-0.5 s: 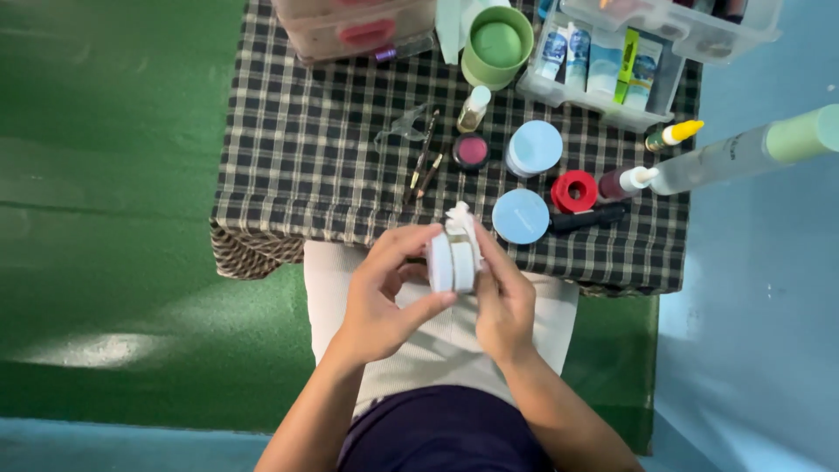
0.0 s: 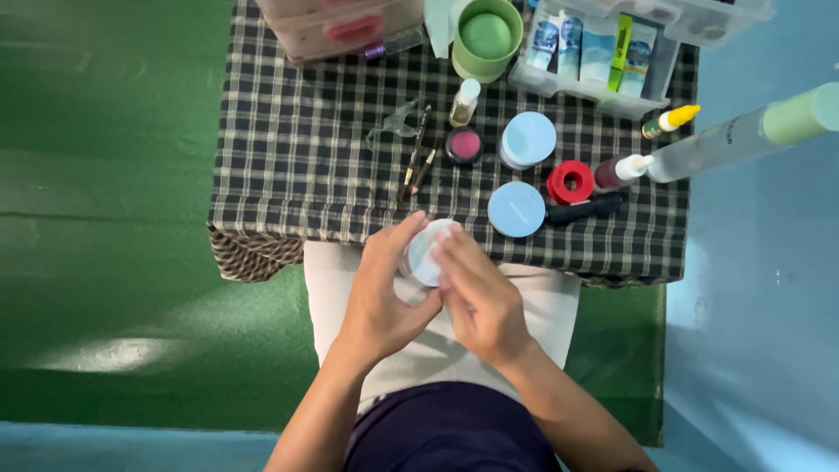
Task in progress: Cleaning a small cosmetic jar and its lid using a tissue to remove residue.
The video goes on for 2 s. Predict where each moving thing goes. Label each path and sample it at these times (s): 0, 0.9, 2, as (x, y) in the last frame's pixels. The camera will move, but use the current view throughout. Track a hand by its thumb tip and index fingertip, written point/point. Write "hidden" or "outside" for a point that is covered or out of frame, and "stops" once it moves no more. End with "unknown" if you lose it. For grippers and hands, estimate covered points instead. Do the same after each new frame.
small white cosmetic jar: (431, 253) (325, 200) (302, 170)
crumpled white tissue: (457, 234) (458, 262) (477, 259)
left hand: (437, 283)/(420, 213) (347, 222)/(300, 171) (404, 171)/(399, 167)
right hand: (437, 278)/(427, 259) (470, 277)/(461, 270) (488, 274)/(483, 263)

